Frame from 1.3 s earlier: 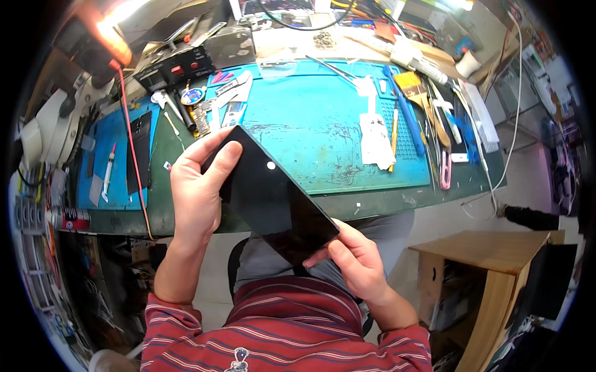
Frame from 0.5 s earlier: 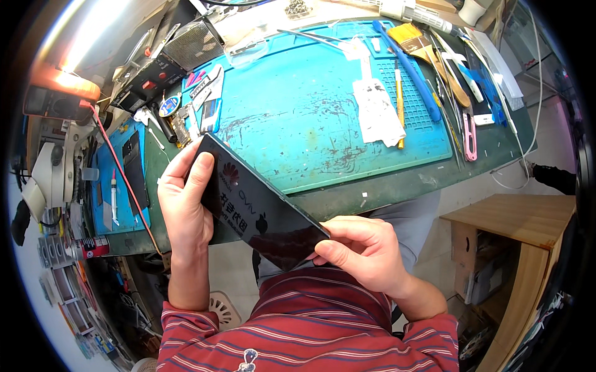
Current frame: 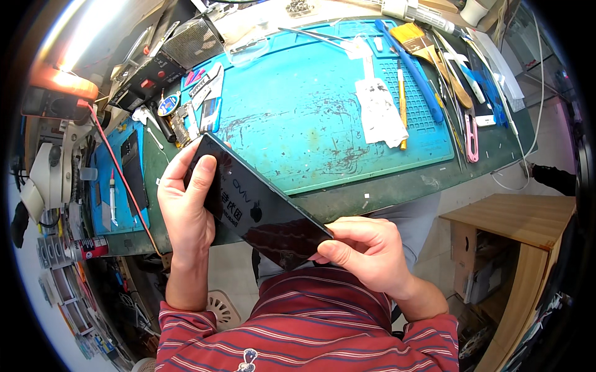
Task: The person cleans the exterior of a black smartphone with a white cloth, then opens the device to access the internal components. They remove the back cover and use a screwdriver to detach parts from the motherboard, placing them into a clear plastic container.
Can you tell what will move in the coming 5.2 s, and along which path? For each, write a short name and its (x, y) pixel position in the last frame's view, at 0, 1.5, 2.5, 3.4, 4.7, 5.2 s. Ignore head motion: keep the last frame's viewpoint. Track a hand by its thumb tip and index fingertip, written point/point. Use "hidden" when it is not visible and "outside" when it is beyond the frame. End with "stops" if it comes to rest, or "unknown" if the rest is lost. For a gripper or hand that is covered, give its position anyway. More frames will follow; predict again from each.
black smartphone: (258, 205) (291, 217) (273, 206) (276, 205) (282, 176) (285, 169)
left hand: (208, 159)/(205, 138) (255, 196)/(246, 166) (225, 155)/(231, 137) (227, 145)/(238, 138) (232, 121)/(245, 116) (234, 118)/(246, 120)
right hand: (321, 249)/(310, 233) (358, 244)/(345, 232) (337, 258)/(324, 241) (354, 228)/(329, 237) (327, 234)/(311, 218) (329, 227)/(319, 210)

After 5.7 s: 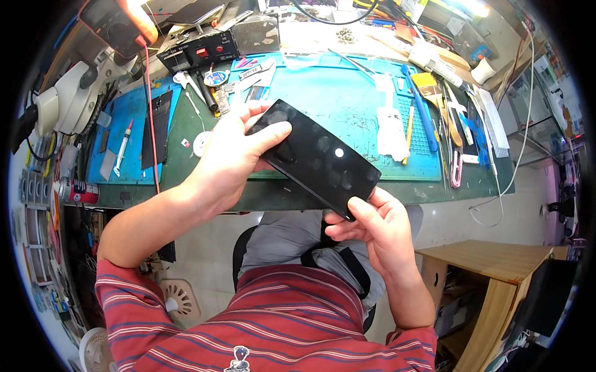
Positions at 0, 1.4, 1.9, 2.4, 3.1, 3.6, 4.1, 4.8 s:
black smartphone: (313, 158) (313, 178) (282, 158) (285, 178) (294, 167) (308, 179) (307, 194) (289, 102)
white cleaning cloth: (392, 134) (392, 134) (392, 134) (358, 120) (388, 135) (380, 120) stops
left hand: (287, 123)/(278, 108) (309, 218)/(305, 133) (298, 166)/(313, 124) (305, 152)/(313, 130) (301, 168)/(309, 110) (313, 187)/(326, 123) (313, 187)/(324, 137) (240, 108)/(228, 69)
right hand: (354, 199)/(340, 189) (344, 214)/(346, 168) (375, 143)/(377, 110) (382, 144)/(378, 112) (388, 156)/(385, 134) (345, 166)/(361, 144) (349, 168)/(356, 146) (348, 115)/(345, 102)

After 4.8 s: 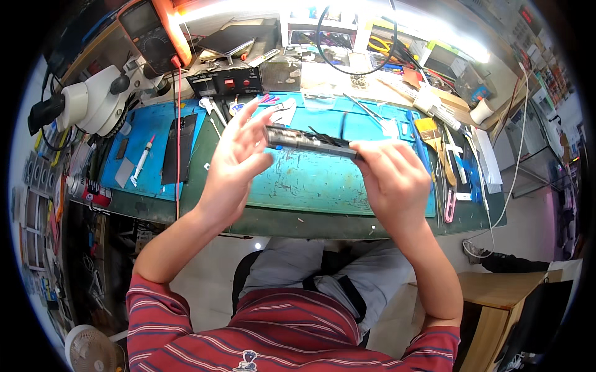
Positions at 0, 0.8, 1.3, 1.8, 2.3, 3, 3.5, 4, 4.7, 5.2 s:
black smartphone: (312, 144) (314, 174) (333, 173) (325, 177) (330, 176) (329, 176) (332, 178) (331, 177) (317, 174) (313, 167)
white cleaning cloth: (386, 164) (386, 164) (408, 163) (413, 159) stops
left hand: (269, 144)/(258, 105) (285, 195)/(301, 144) (300, 195)/(324, 135) (293, 193)/(324, 140) (306, 170)/(323, 153) (322, 166)/(331, 152) (315, 169)/(311, 157) (319, 162)/(323, 154) (304, 148)/(320, 134) (292, 135)/(312, 114)
right hand: (360, 160)/(359, 149) (363, 194)/(357, 164) (410, 172)/(406, 151) (370, 199)/(375, 169) (390, 188)/(381, 163) (352, 179)/(343, 151) (388, 171)/(404, 139) (401, 171)/(401, 139) (339, 159)/(343, 162) (328, 145)/(336, 141)

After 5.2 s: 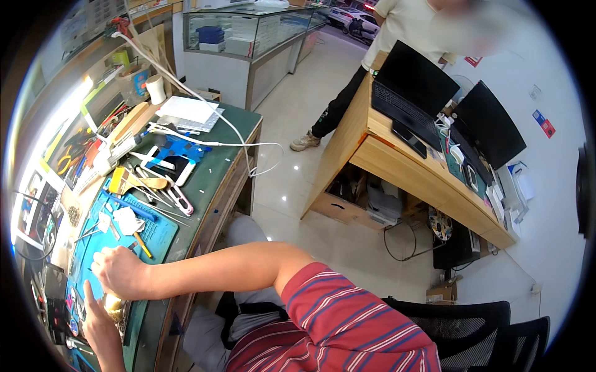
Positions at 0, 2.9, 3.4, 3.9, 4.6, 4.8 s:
small red tool: hidden (459, 209) (444, 158) hidden hidden hidden
right hand: (107, 282)/(107, 273) (466, 206)/(466, 210) (441, 158)/(444, 161) (421, 171)/(426, 164) (128, 210)/(114, 211) (138, 296)/(124, 293)

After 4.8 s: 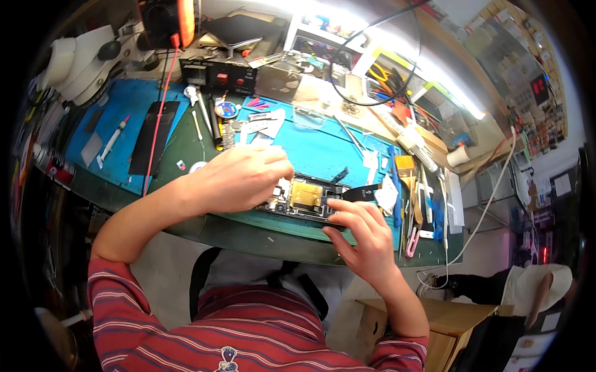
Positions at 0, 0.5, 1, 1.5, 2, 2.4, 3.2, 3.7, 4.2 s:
left hand: (271, 184)/(284, 175) (257, 218)/(281, 206) (259, 216)/(281, 207) (257, 217)/(281, 209) stops
right hand: (331, 227)/(336, 215) (314, 219)/(310, 206) (314, 225)/(301, 206) (314, 228)/(300, 209) stops

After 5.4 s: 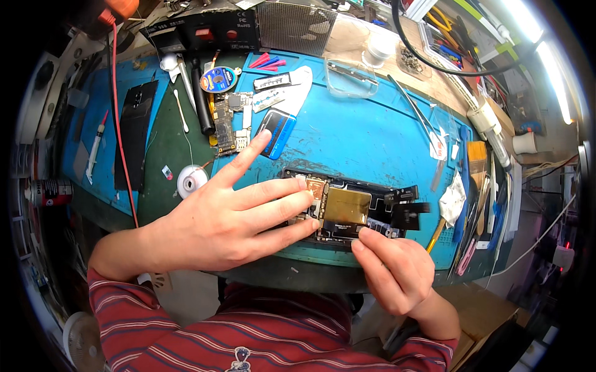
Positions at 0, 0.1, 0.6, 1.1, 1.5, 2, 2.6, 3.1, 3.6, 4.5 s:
left hand: (276, 231)/(309, 224) (274, 228)/(309, 222) (266, 224)/(315, 219) (272, 218)/(315, 219) (272, 216)/(315, 219) (273, 216)/(318, 218) (277, 215)/(322, 216) (270, 210)/(318, 216) (263, 209)/(316, 213) (263, 216)/(316, 218)
right hand: (369, 255)/(360, 240) (375, 257)/(367, 242) (379, 252)/(374, 238) (377, 252)/(373, 236) (382, 248)/(381, 231) (358, 257)/(363, 229) (330, 277)/(342, 220) (332, 275)/(341, 222) (329, 276)/(337, 223) (315, 279)/(335, 232)

